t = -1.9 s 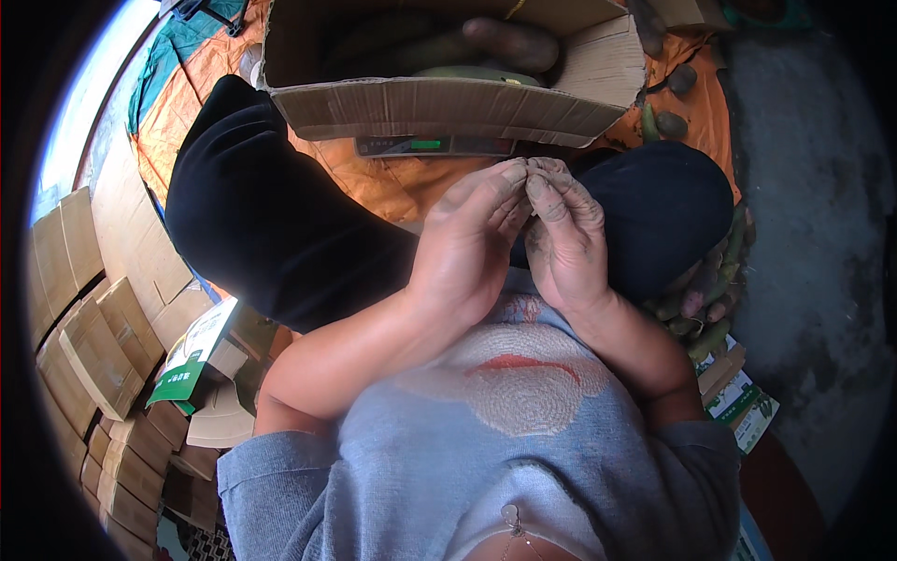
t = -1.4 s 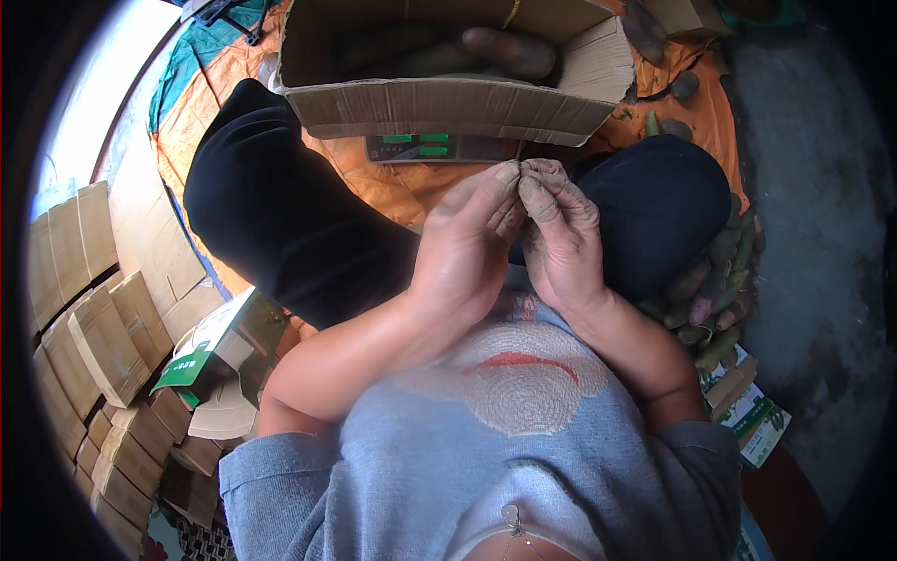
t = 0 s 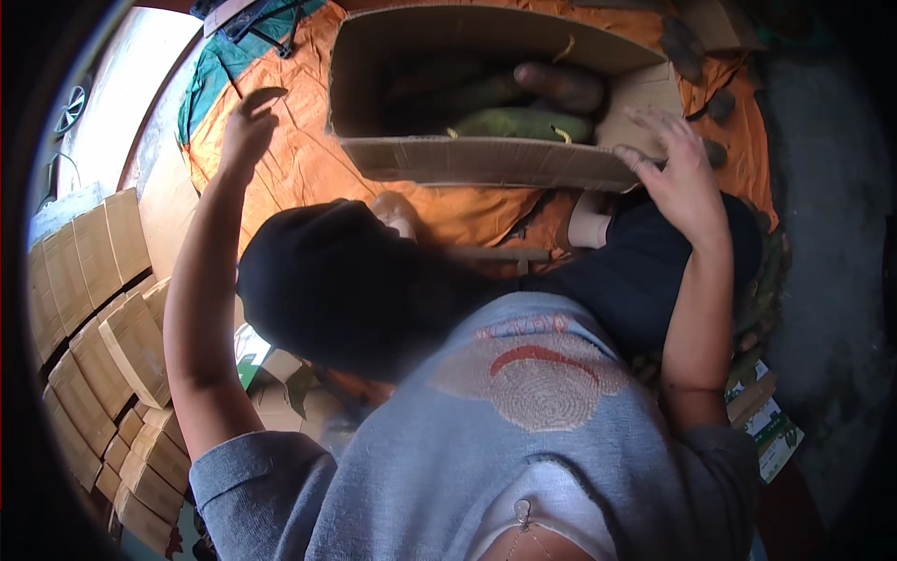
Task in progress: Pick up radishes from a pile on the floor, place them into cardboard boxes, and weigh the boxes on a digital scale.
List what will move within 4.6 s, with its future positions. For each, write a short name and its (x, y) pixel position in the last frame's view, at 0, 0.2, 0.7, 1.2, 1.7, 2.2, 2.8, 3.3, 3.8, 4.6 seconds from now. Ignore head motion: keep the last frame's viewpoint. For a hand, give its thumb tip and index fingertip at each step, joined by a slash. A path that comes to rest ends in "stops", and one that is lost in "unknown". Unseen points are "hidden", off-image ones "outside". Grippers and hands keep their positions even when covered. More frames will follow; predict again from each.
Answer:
open cardboard box filled with radishes: (498, 98) (498, 98) (497, 96) (468, 66) (212, 206) (219, 326) (236, 325) (236, 325) hidden hidden
stubby muddy radish: (687, 63) (687, 63) (687, 63) (687, 63) (687, 63) (687, 63) (687, 63) (687, 63) (687, 63) (656, 99)
left hand: (269, 116)/(282, 91) (277, 84)/(284, 75) (327, 62)/(312, 89) (279, 118)/(281, 111) (151, 306)/(152, 301) (181, 364)/(174, 358) (156, 303)/(152, 296) (352, 5)/outside (574, 110)/(590, 91) (555, 83)/(565, 65)
right hand: (623, 150)/(635, 109) (635, 150)/(646, 117) (616, 174)/(622, 150) (608, 122)/(610, 108) (228, 215)/(228, 208) (227, 343)/(231, 340) (748, 55)/(741, 38) (729, 221)/(730, 216) (698, 119)/(704, 107) (659, 112)/(677, 95)

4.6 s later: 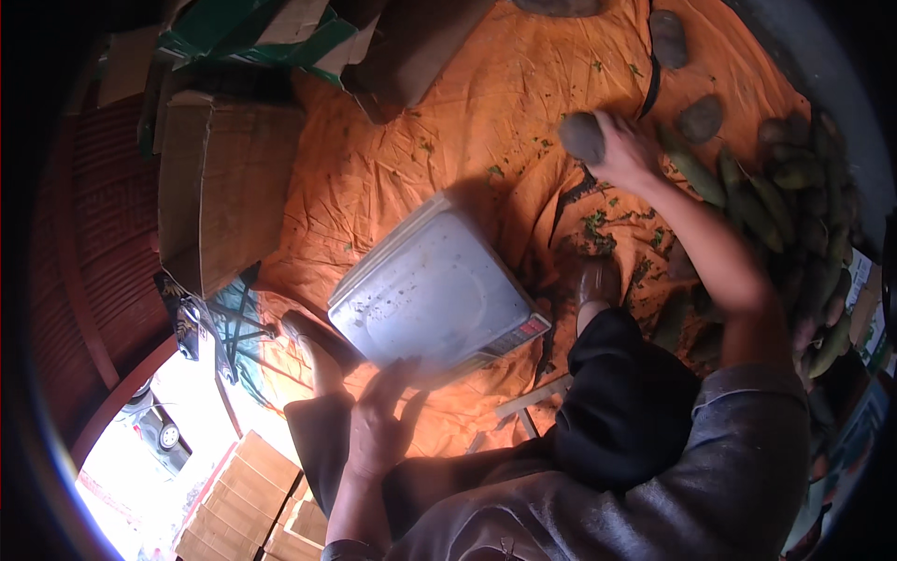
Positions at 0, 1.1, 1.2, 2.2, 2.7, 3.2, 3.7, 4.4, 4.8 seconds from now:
oblong muddy radish: (556, 6) (556, 6) (556, 6) (556, 6) (556, 6) (529, 2) (541, 8) (727, 260) hidden
left hand: (421, 393)/(415, 358) (438, 354)/(435, 325) (439, 351)/(435, 323) (439, 372)/(441, 345) (442, 366)/(442, 340) (434, 372)/(433, 341) (433, 376)/(431, 346) (444, 379)/(447, 352) (468, 370)/(473, 344)
right hand: (596, 160)/(601, 109) (658, 43)/(689, 43) (653, 41)/(685, 43) (720, 368)/(733, 356) (685, 134)/(688, 97) (548, 12)/outside (541, 28)/outside (710, 278)/(739, 246) (732, 353)/(759, 353)

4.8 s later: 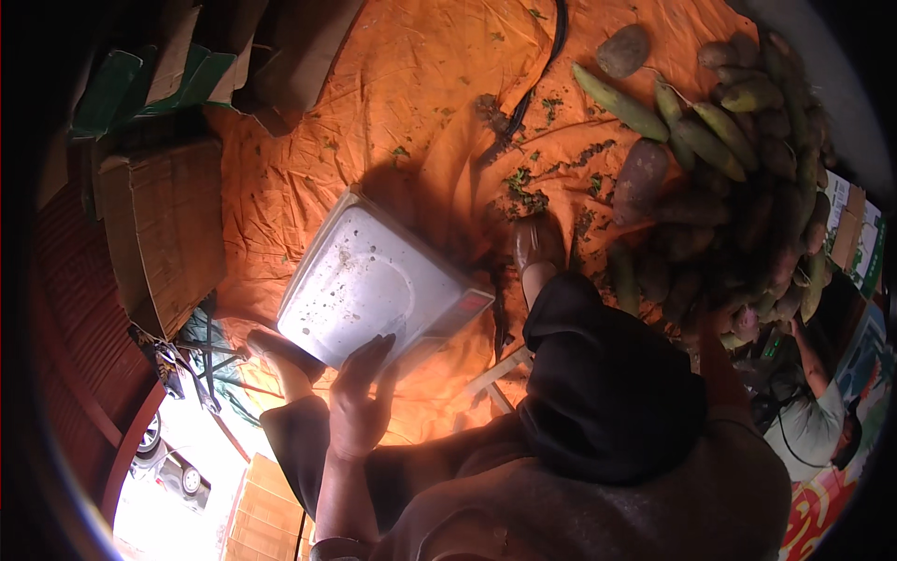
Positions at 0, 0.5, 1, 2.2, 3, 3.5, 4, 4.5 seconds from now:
oval muddy radish: (622, 50) (618, 52) (714, 215) hidden hidden hidden hidden hidden
large purple radish: (639, 180) (639, 180) (639, 180) (639, 180) (697, 185) (730, 289) (657, 354) hidden
left hand: (390, 366)/(389, 340) (390, 353)/(387, 326) (372, 367)/(371, 338) unknown
right hand: (705, 294)/(735, 290) (605, 36)/(644, 39) (705, 232)/(738, 204) (730, 255)/(757, 246) (678, 193)/(712, 170) (707, 277)/(749, 275) (680, 333)/(694, 346) (691, 316)/(695, 321)

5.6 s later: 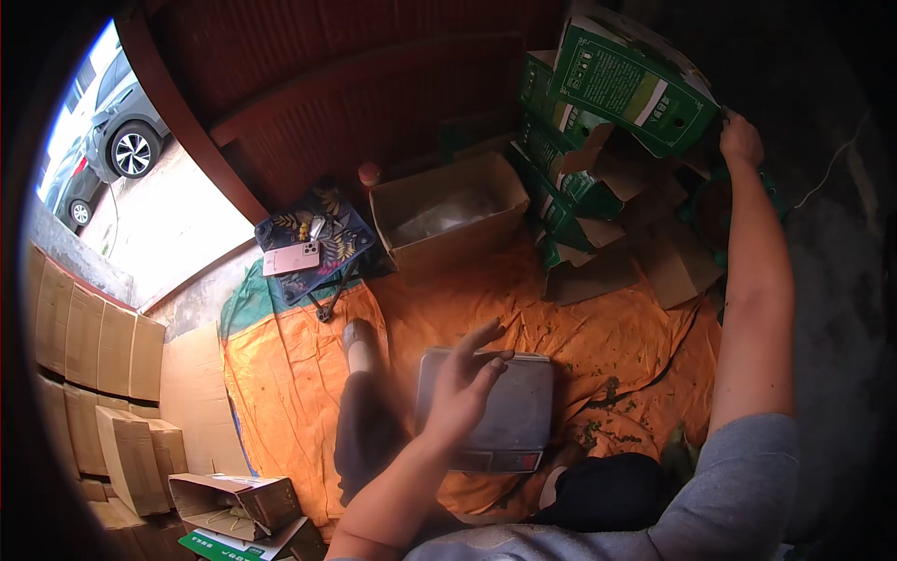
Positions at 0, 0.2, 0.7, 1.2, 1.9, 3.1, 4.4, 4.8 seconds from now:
green printed cardboard box: (635, 84) (632, 79) (767, 199) (567, 476) (526, 426) (504, 427) (519, 433) (482, 425)
large round brownish radish: hidden hidden hidden hidden hidden hidden (719, 495) (541, 450)
left hand: (500, 361)/(494, 323) (498, 364)/(495, 327) (472, 428)/(456, 405) (507, 509)/(491, 461) (414, 450)/(412, 417) (377, 464)/(382, 450) (345, 397)/(328, 358) (408, 382)/(412, 365)
right hand: (729, 119)/(731, 106) (751, 97)/(748, 83) unknown

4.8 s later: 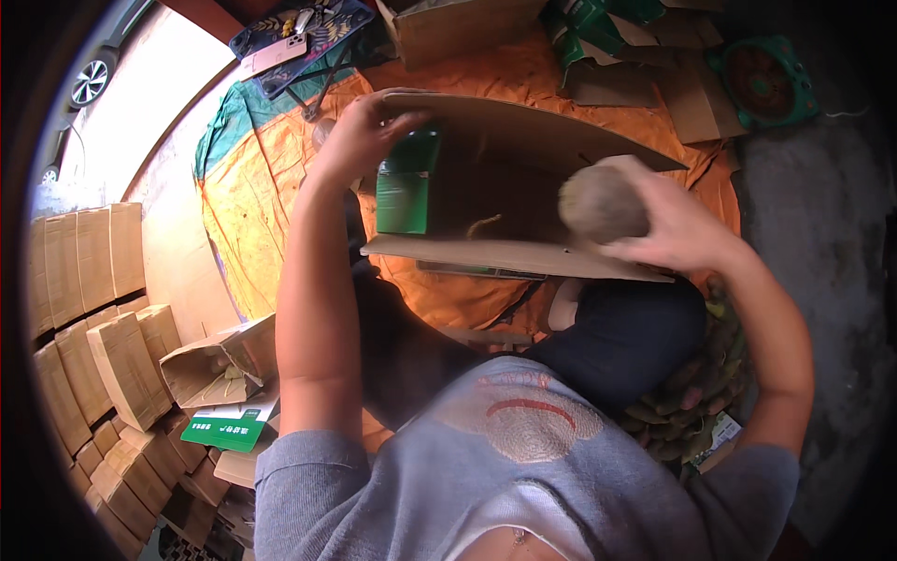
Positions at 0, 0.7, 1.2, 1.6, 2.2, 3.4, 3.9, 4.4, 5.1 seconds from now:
green printed cardboard box: (512, 189) (519, 205) (530, 196) (530, 196) (530, 196) (521, 215) (522, 213) (539, 202) (540, 196)
large round brownish radish: (603, 205) (469, 201) hidden hidden hidden hidden hidden hidden hidden
dark purple radish: hidden hidden hidden (594, 401) hidden (527, 194) (514, 191) hidden hidden
left hand: (424, 117)/(429, 102) (416, 128)/(421, 121) (373, 146)/(374, 124) (363, 151)/(359, 138) (348, 160)/(336, 139) (451, 139)/(452, 118) (444, 136)/(445, 124) (430, 124)/(436, 107) (324, 137)/(311, 114)
right hand: (609, 250)/(602, 170) (472, 224)/(461, 200) (746, 341)/(748, 330) (602, 406)/(618, 391) (578, 414)/(602, 393) (536, 218)/(547, 173) (515, 201)/(504, 175) (723, 321)/(731, 307) (617, 374)/(627, 360)

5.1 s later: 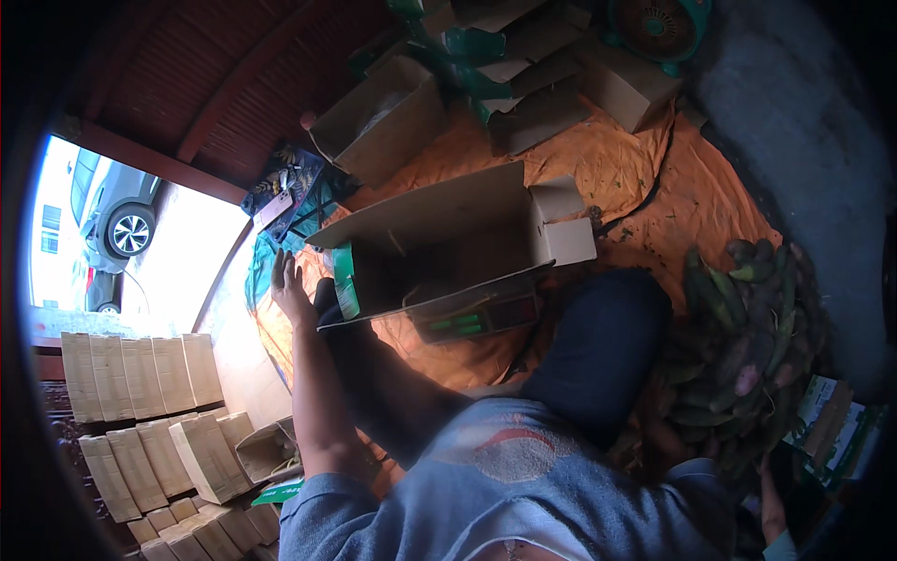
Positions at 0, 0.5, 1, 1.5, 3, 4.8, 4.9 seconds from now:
green printed cardboard box: (448, 250) (448, 250) (448, 250) (433, 262) (426, 253) stops
thick green radish: hidden hidden (752, 232) (419, 262) hidden hidden hidden
plump pinkish-brown radish: hidden hidden hidden hidden hidden (711, 285) (743, 271)
left hand: (288, 261)/(281, 249) (307, 249)/(301, 236) (306, 210)/(315, 201) (337, 230)/(336, 222) (292, 229)/(308, 218) (272, 231)/(291, 213) (279, 225)/(298, 209)
right hand: (645, 387)/(653, 368) (664, 367)/(670, 352) (773, 243)/(793, 219) (431, 276)/(419, 251) (656, 366)/(660, 345) (703, 316)/(716, 305) (734, 284)/(745, 268)

